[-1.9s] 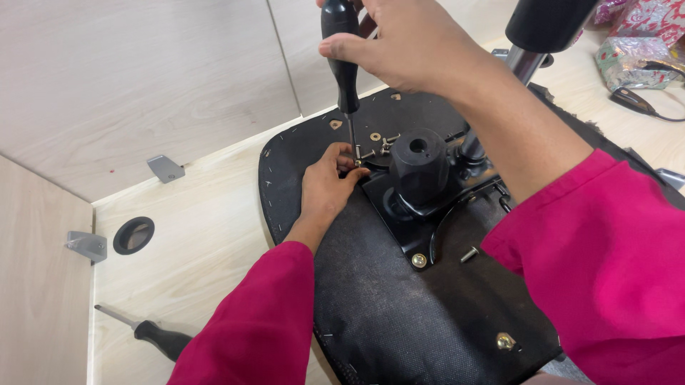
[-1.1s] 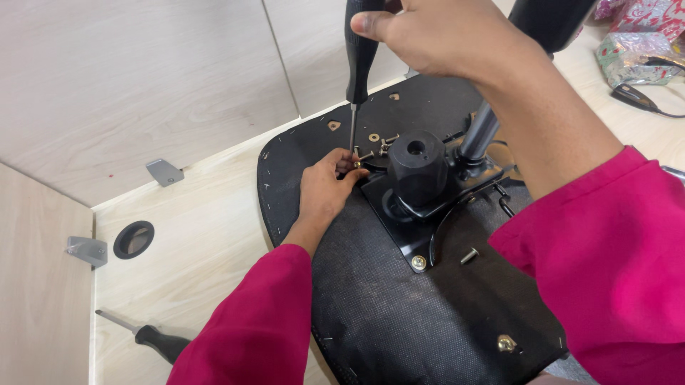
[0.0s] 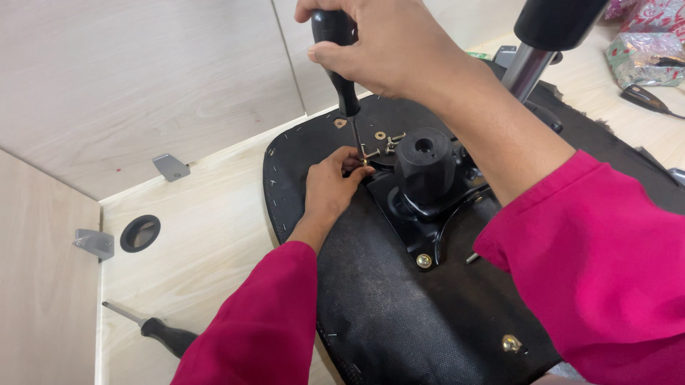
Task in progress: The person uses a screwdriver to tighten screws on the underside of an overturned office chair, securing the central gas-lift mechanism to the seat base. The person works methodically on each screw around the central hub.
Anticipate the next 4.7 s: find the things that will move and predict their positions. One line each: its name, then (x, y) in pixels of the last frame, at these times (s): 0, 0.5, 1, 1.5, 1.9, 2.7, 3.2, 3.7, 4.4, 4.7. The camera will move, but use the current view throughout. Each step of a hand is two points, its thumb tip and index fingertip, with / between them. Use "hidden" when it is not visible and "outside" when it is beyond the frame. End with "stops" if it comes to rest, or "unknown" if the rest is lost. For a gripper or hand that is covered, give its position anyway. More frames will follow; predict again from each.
black-handled screwdriver: (344, 86) (363, 75) (367, 74) (380, 75) (378, 78) (370, 83) (373, 81) (382, 91) (378, 79) (382, 79)
left hand: (372, 169)/(362, 157) (371, 171)/(360, 156) (371, 170)/(361, 155) (371, 170)/(361, 153) (373, 168)/(353, 139) (369, 165)/(358, 145) (372, 162)/(365, 156) stops
right hand: (313, 53)/(311, 15) (336, 28)/(375, 39) (331, 33)/(357, 13) (364, 43)/(369, 18) (358, 50)/(377, 26) (351, 64)/(340, 24) (358, 62)/(377, 30) (371, 82)/(371, 44) (360, 61)/(372, 26) (372, 54)/(381, 23)

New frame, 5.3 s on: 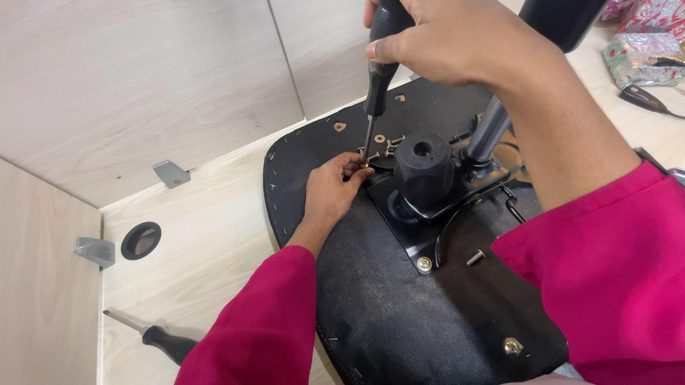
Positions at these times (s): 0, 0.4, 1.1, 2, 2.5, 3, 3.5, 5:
black-handled screwdriver: (379, 80) (377, 80) (375, 83) (374, 83) (376, 83) (372, 87) (366, 87) (364, 85)
right hand: (376, 51)/(382, 28) (371, 53)/(377, 26) (366, 56)/(369, 30) (365, 56)/(369, 28) (369, 58)/(372, 28) (362, 67)/(366, 34) (353, 72)/(371, 34) (344, 69)/(333, 31)

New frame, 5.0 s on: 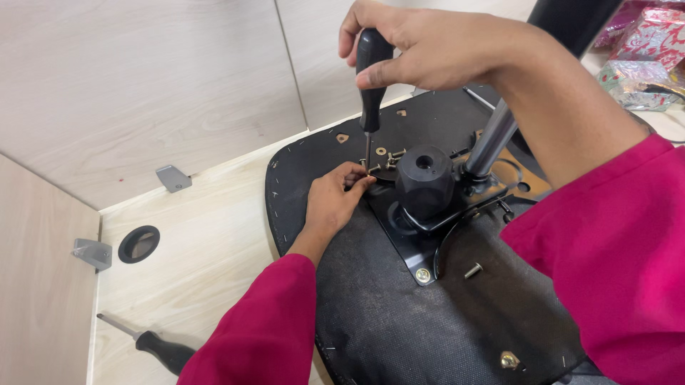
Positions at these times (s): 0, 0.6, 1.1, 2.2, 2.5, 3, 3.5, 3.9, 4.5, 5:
black-handled screwdriver: (371, 101) (392, 97) (399, 76) (382, 100) (385, 98) (381, 100) (378, 97) (380, 101) (376, 97) (378, 103)
right hand: (354, 85)/(343, 49) (364, 61)/(417, 50) (386, 54)/(394, 24) (369, 93)/(377, 57) (370, 88)/(382, 50) (348, 81)/(388, 38) (363, 86)/(381, 39) (373, 99)/(377, 51) (363, 91)/(377, 46) (371, 94)/(365, 56)

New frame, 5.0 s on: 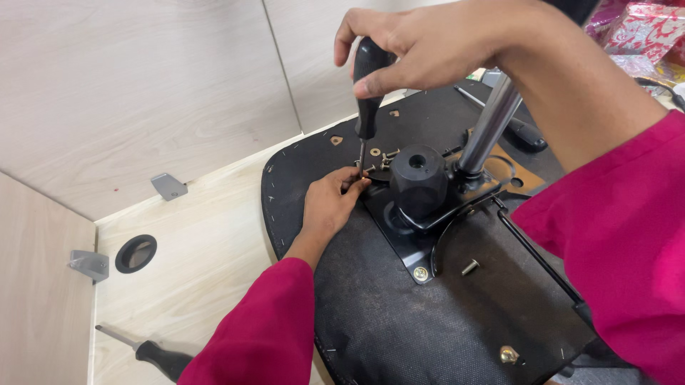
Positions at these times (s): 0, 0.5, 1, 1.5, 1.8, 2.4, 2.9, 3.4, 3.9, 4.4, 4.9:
black-handled screwdriver: (368, 105) (369, 102) (376, 99) (366, 106) (372, 106) (384, 109) (372, 107) (376, 107) (381, 106) (370, 114) (362, 111)
right hand: (360, 96)/(354, 58) (346, 78)/(385, 59) (377, 96)/(377, 52) (363, 102)/(368, 55) (368, 100)/(392, 57) (373, 93)/(418, 76) (361, 91)/(369, 60) (360, 106)/(381, 52) (358, 68)/(396, 59) (376, 106)/(363, 69) (351, 109)/(358, 62)

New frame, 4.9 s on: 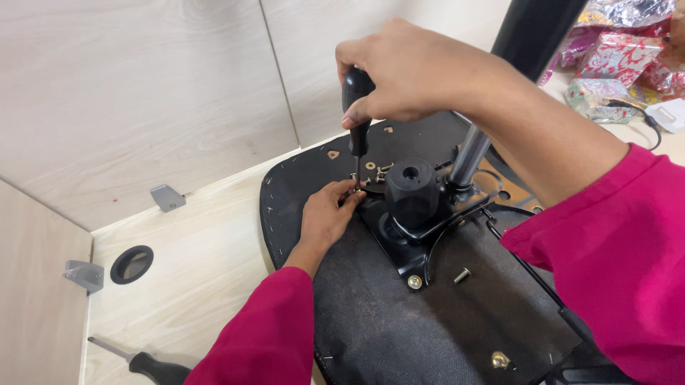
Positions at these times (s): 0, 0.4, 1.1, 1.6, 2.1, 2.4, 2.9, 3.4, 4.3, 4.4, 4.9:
black-handled screwdriver: (359, 127) (355, 127) (370, 139) (368, 156) (370, 139) (365, 132) (380, 124) (376, 125) (377, 131) stops
right hand: (348, 126)/(355, 83) (337, 118)/(355, 86) (361, 119)/(388, 96) (373, 162)/(377, 145) (379, 130)/(373, 111) (380, 121)/(372, 103) (381, 107)/(389, 88) (380, 107)/(391, 92) (376, 112)/(395, 104) (377, 111)/(396, 104) (373, 116)/(386, 110)

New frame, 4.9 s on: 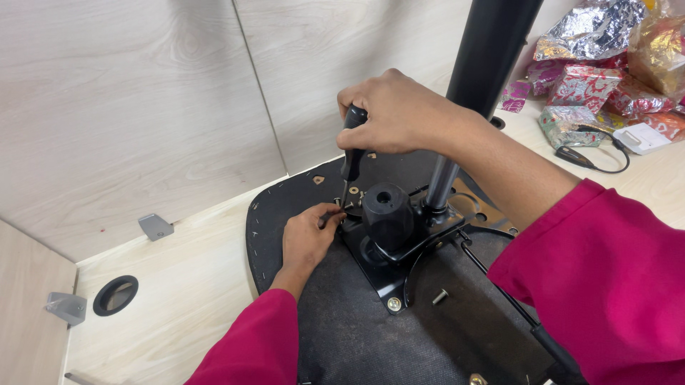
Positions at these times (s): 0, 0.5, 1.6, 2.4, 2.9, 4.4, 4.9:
left hand: (343, 214)/(338, 209) (342, 215)/(337, 210) (344, 214)/(337, 209) (343, 214)/(338, 205) (343, 220)/(329, 197) (345, 216)/(340, 210) (344, 217)/(338, 213)
right hand: (351, 144)/(364, 138) (349, 145)/(353, 129) (330, 145)/(348, 120) (334, 138)/(344, 106) (346, 146)/(343, 110) (349, 140)/(378, 119) (336, 145)/(341, 110)

